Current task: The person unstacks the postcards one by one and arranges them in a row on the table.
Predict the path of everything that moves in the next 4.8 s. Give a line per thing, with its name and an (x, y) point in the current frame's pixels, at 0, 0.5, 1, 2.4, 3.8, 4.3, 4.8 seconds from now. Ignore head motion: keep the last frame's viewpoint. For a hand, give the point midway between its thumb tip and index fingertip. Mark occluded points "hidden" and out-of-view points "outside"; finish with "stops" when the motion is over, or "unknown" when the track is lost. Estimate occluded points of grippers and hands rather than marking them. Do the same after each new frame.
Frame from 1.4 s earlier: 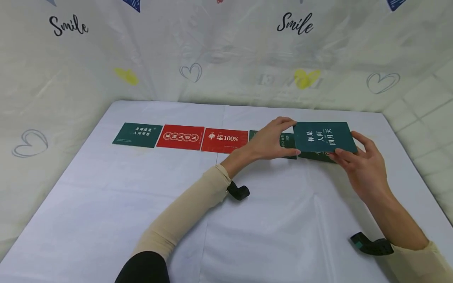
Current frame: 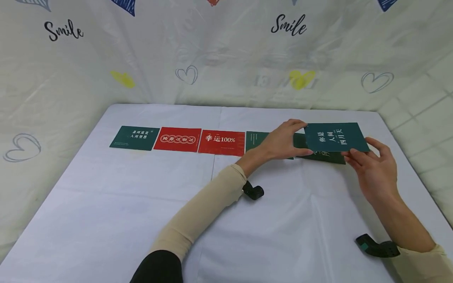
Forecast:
teal postcard with white Chinese text: (335, 138) (341, 138) (348, 137) (368, 138) (370, 144) stops
left hand: (316, 138) (321, 139) (330, 138) (352, 141) (352, 149) stops
right hand: (369, 144) (374, 144) (379, 144) (396, 147) (402, 147) (406, 150) (407, 154)

